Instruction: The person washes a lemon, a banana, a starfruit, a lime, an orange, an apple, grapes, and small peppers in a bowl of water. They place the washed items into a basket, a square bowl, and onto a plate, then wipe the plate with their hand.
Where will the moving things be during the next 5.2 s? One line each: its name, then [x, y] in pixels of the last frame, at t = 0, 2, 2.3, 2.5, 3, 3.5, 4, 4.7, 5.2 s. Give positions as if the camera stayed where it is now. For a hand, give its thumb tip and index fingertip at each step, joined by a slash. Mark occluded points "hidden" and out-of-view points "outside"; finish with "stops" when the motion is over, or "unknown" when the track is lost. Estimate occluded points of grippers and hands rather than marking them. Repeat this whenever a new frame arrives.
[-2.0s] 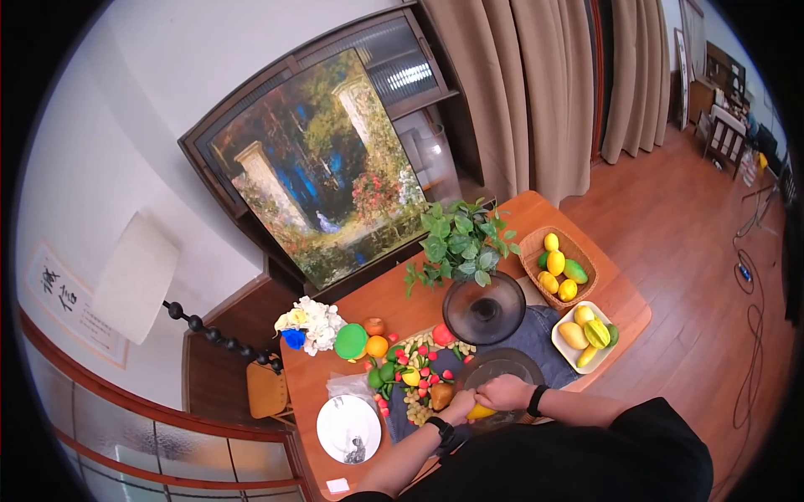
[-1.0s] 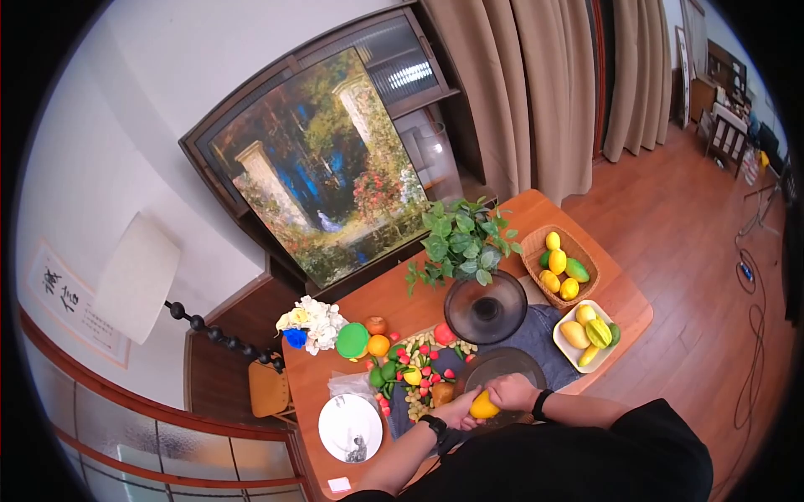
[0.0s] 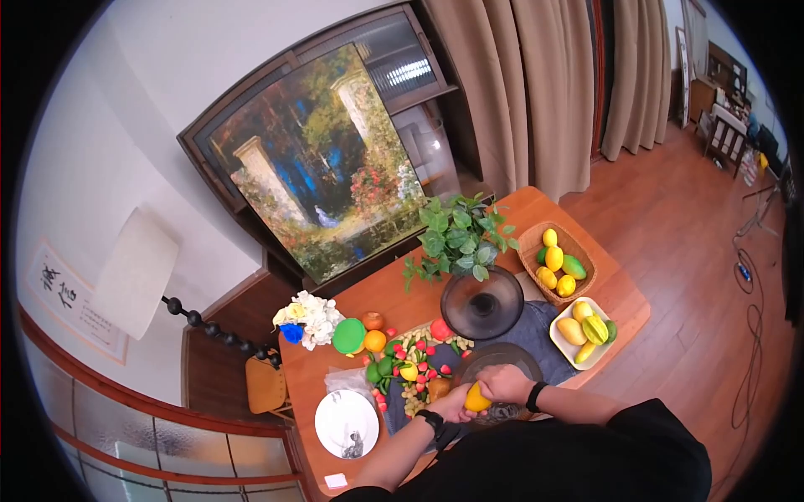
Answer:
yellow-orange mango: [477, 398] [491, 389] [479, 392] [479, 393] [477, 399] [480, 397] [549, 274] [532, 256] [532, 256]
left hand: [476, 381]/[484, 397] [477, 379]/[474, 381] [471, 384]/[482, 394] [470, 383]/[482, 396] [474, 382]/[488, 397] [468, 381]/[466, 389] [463, 397]/[463, 395] [418, 386]/[413, 386] [420, 367]/[398, 369]
right hand: [481, 382]/[487, 380] [483, 376]/[485, 394] [483, 379]/[487, 377] [480, 382]/[483, 379] [480, 379]/[481, 381] [482, 396]/[487, 398] [551, 271]/[549, 276] [544, 332]/[542, 321] [545, 358]/[539, 347]

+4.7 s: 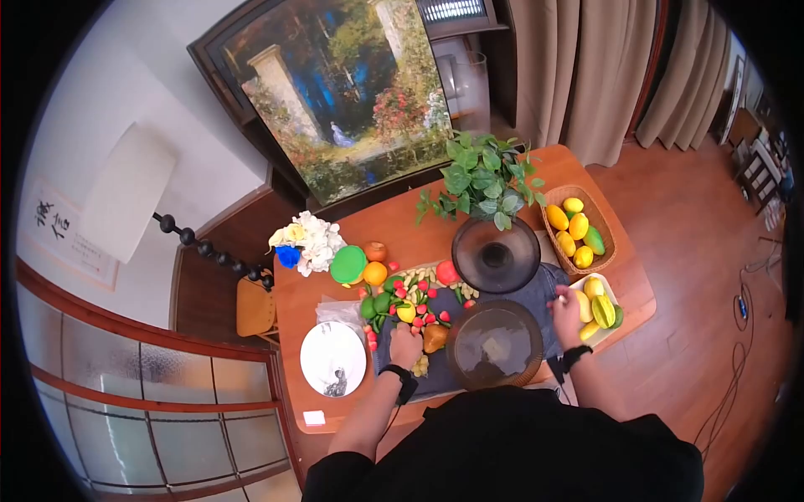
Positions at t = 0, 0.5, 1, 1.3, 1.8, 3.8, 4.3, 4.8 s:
yellow lemon: [406, 311] [417, 317] [429, 324] [437, 328] [477, 360] [480, 350] [485, 349] [477, 346]
left hand: [415, 331]/[409, 331] [420, 310]/[396, 309] [414, 308]/[396, 311] [428, 315]/[429, 328] [479, 348]/[478, 350] [479, 335]/[481, 352] [485, 341]/[476, 337] [474, 328]/[482, 339]
right hand: [557, 300]/[557, 289] [553, 329]/[549, 316] [546, 345]/[541, 336] [513, 344]/[507, 339] [485, 338]/[480, 347] [484, 343]/[486, 342] [482, 334]/[481, 349] [478, 342]/[480, 335]

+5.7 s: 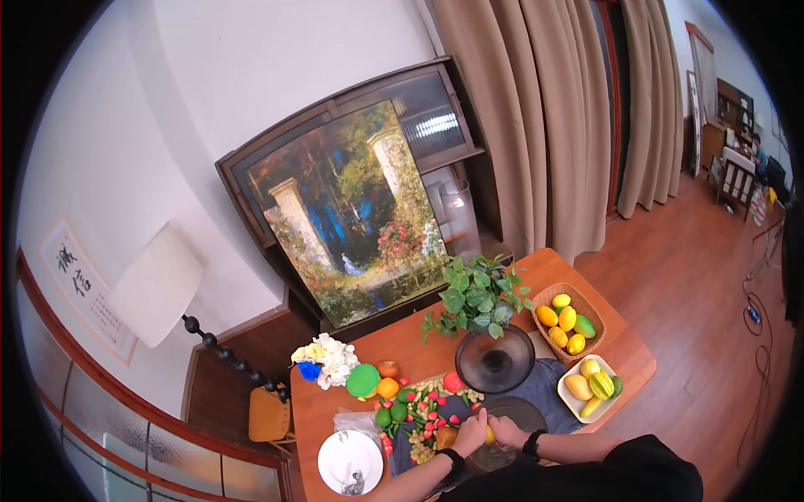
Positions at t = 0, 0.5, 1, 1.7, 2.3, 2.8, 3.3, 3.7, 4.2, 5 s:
yellow lemon: [489, 434] [486, 433] [489, 437] [492, 441] [492, 444] [500, 433] [548, 361] [572, 329] stops
left hand: [487, 414]/[484, 419] [475, 416]/[481, 429] [488, 420]/[486, 425] [498, 439]/[497, 442] [490, 429]/[499, 438] [491, 424]/[503, 448] [489, 430]/[487, 433] [482, 432]/[482, 435] [440, 435]/[432, 426] [466, 435]/[450, 416]
right hand: [485, 424]/[488, 429] [486, 423]/[489, 424] [487, 426]/[486, 428] [496, 426]/[503, 435] [488, 429]/[487, 430] [493, 439]/[497, 432] [546, 362]/[551, 356] [571, 344]/[575, 323] [560, 378]/[562, 357] [513, 430]/[514, 432]

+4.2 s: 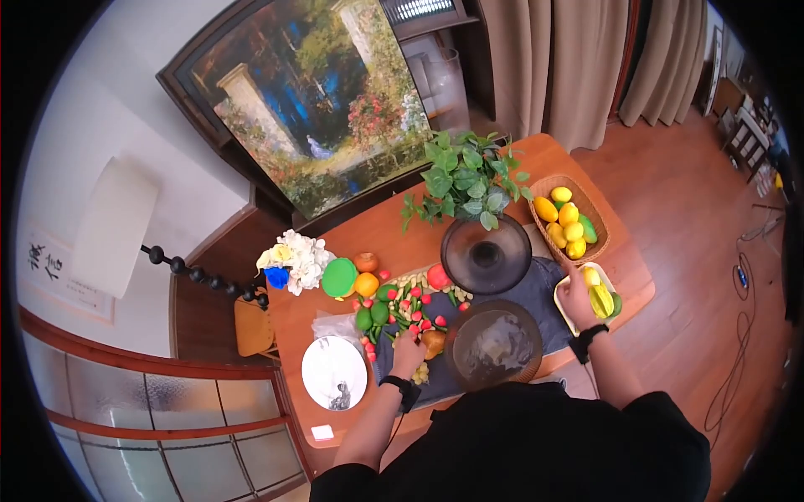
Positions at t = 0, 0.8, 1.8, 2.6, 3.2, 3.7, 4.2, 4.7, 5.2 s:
brown pear: [432, 341] [444, 336] [475, 352] [484, 351] [481, 355] [479, 347] [479, 347] [479, 346] [480, 355]
left hand: [425, 342]/[416, 332] [454, 346]/[436, 324] [474, 337]/[477, 348] [475, 334]/[475, 344] [479, 336]/[476, 357] [489, 349]/[483, 351] [488, 349]/[471, 346] [488, 335]/[475, 337] [479, 337]/[474, 353]
right hand: [561, 288]/[566, 263] [505, 340]/[506, 341] [484, 340]/[487, 341] [485, 336]/[479, 348] [485, 368]/[489, 358] [488, 361]/[489, 344] [479, 364]/[484, 356] [482, 360]/[488, 349] [488, 362]/[492, 359]

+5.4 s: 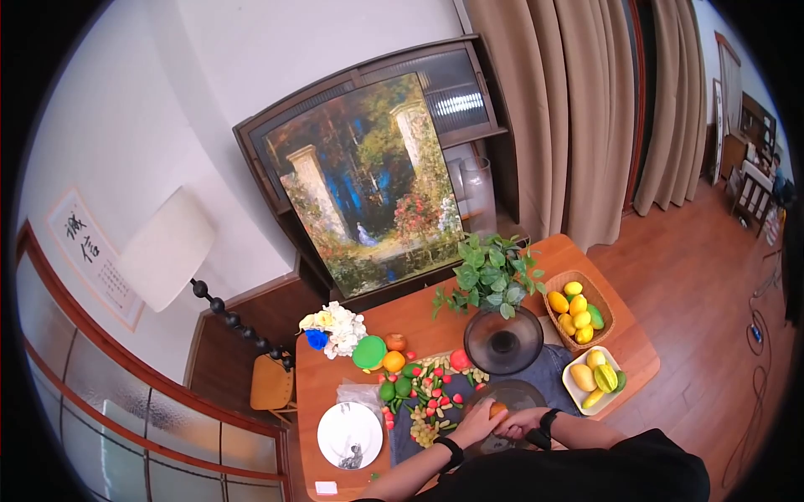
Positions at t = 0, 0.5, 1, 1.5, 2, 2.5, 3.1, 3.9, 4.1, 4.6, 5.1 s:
brown pear: [498, 410] [491, 419] [495, 415] [494, 416] [488, 413] [491, 420] [493, 421] [492, 426] [491, 428] [492, 421] [481, 430]
left hand: [501, 409]/[490, 403] [481, 402]/[490, 417] [488, 412]/[498, 407] [484, 417]/[494, 410] [481, 413]/[492, 419] [491, 411]/[487, 408] [487, 411]/[498, 406] [487, 423]/[492, 421] [484, 419]/[490, 425] [487, 406]/[497, 416] [477, 411]/[487, 429]
right hand: [499, 433]/[501, 431] [495, 428]/[504, 417] [502, 435]/[508, 432] [491, 431]/[494, 418] [490, 427]/[494, 397] [488, 434]/[492, 420] [495, 441]/[495, 437] [495, 439]/[489, 421] [491, 428]/[485, 424] [494, 406]/[489, 416] [512, 405]/[515, 403]

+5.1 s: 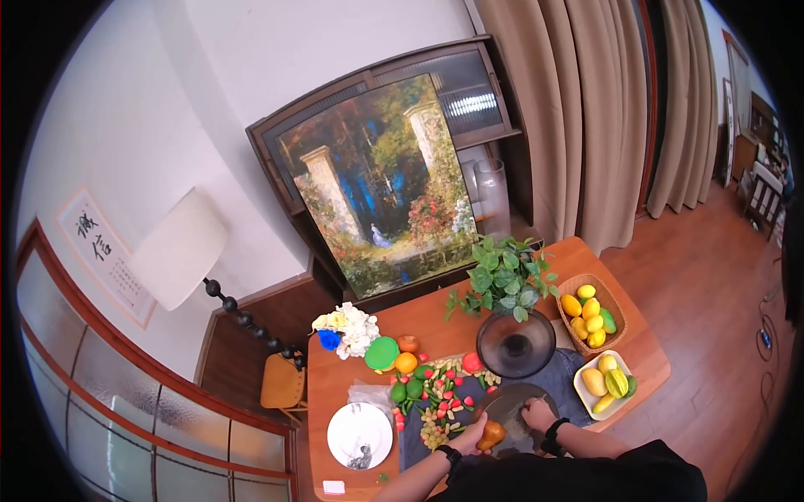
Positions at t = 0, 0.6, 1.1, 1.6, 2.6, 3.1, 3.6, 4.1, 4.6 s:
brown pear: [491, 433] [501, 426] [508, 417] [508, 432] [498, 431] [496, 431] [510, 425] [515, 418] [504, 415]
left hand: [488, 414]/[497, 433] [497, 411]/[508, 426] [512, 427]/[503, 403] [507, 448]/[506, 430] [504, 437]/[491, 441] [500, 436]/[486, 436] [513, 431]/[507, 432] [505, 408]/[508, 405] [494, 400]/[507, 399]
right hand: [523, 409]/[525, 407] [508, 411]/[508, 423] [513, 405]/[506, 422] [518, 435]/[511, 437] [529, 410]/[531, 405] [528, 410]/[534, 402] [510, 412]/[510, 418] [516, 401]/[503, 417] [514, 397]/[494, 410]

